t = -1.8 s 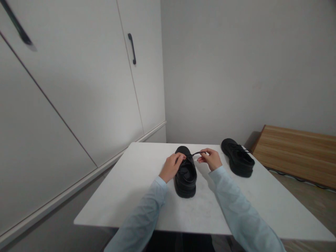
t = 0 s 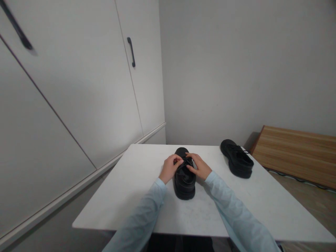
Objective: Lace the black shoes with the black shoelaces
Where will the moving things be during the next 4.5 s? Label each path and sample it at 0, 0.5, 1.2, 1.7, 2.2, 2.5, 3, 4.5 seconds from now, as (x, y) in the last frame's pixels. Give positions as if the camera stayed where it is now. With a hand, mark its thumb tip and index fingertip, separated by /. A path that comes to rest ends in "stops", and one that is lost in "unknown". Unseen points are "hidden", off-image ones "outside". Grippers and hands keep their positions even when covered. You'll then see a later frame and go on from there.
right hand: (187, 166)/(185, 157) (187, 166)/(185, 156) (187, 166)/(185, 156) (188, 166)/(185, 156) (187, 166)/(185, 156) (188, 166)/(185, 156) (189, 160)/(186, 158) (189, 163)/(192, 164)

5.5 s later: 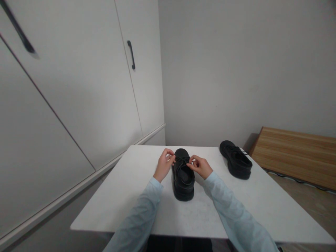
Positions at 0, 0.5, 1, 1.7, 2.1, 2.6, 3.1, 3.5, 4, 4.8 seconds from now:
left hand: (176, 156)/(173, 155) (180, 165)/(176, 158) (173, 157)/(173, 155) (169, 155)/(171, 154) (169, 158)/(172, 158) (177, 160)/(177, 171) (177, 157)/(178, 163) (178, 157)/(179, 164) (179, 158)/(179, 164) (178, 158)/(181, 158)
right hand: (187, 164)/(190, 165) (187, 165)/(190, 165) (187, 164)/(190, 165) (187, 164)/(190, 165) (187, 164)/(190, 164) (189, 160)/(192, 163) (191, 158)/(190, 159) (192, 157)/(191, 159) (191, 160)/(189, 160) (189, 160)/(189, 161)

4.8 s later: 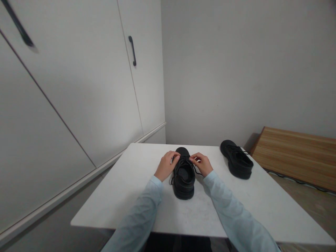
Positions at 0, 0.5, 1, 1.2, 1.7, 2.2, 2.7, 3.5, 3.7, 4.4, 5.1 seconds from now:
left hand: (179, 157)/(181, 156) (181, 161)/(183, 158) (181, 161)/(184, 158) (181, 161)/(184, 158) (179, 159)/(184, 158) (176, 159)/(183, 158) (176, 159)/(183, 159) (177, 159)/(183, 158) (177, 158)/(183, 158) (176, 158)/(183, 158) (183, 166)/(184, 158)
right hand: (189, 159)/(190, 160) (189, 158)/(190, 160) (190, 156)/(190, 158) (190, 157)/(190, 158) (190, 158)/(191, 159) (190, 155)/(191, 158) (192, 161)/(190, 158) (191, 156)/(193, 157) (191, 156)/(193, 157) (193, 159)/(194, 160) (196, 158)/(198, 159)

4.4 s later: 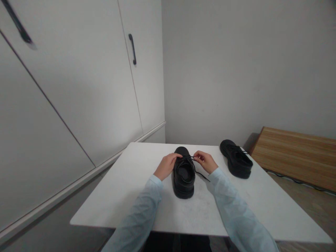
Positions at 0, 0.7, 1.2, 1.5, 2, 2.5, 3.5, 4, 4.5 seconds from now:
black shoelace: (191, 160) (192, 159) (192, 157) (193, 157) (193, 157) (193, 157) (192, 159) (185, 159) (184, 160)
left hand: (176, 157)/(183, 157) (184, 165)/(184, 157) (183, 166)/(183, 158) (183, 165)/(183, 158) (183, 165)/(183, 158) (183, 165)/(184, 158) (183, 162)/(183, 156) (178, 158)/(178, 158) (179, 159)/(179, 159)
right hand: (193, 158)/(194, 160) (196, 157)/(198, 158) (200, 153)/(203, 153) (201, 151)/(204, 151) (203, 149)/(206, 150) (204, 149)/(206, 148) (199, 153)/(199, 150) (187, 166)/(186, 154) (189, 167)/(186, 154)

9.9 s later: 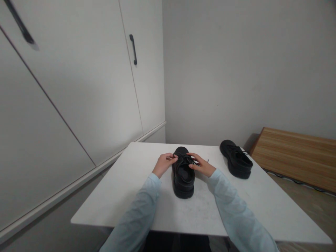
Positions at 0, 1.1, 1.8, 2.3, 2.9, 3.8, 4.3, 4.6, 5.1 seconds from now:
black shoelace: (181, 158) (179, 156) (180, 157) (181, 158) (179, 156) (179, 156) (181, 157) (184, 158) (189, 160)
left hand: (179, 159)/(178, 159) (174, 151)/(174, 155) (174, 153)/(176, 154) (178, 159)/(178, 158) (174, 154)/(174, 154) (170, 150)/(170, 154) (171, 150)/(172, 154) (175, 152)/(176, 156) (184, 163)/(186, 166)
right hand: (189, 166)/(186, 154) (189, 166)/(186, 154) (189, 166)/(186, 154) (189, 166)/(186, 154) (189, 166)/(186, 154) (189, 166)/(186, 154) (192, 158)/(189, 156) (194, 157)/(191, 156) (191, 158)/(190, 158)

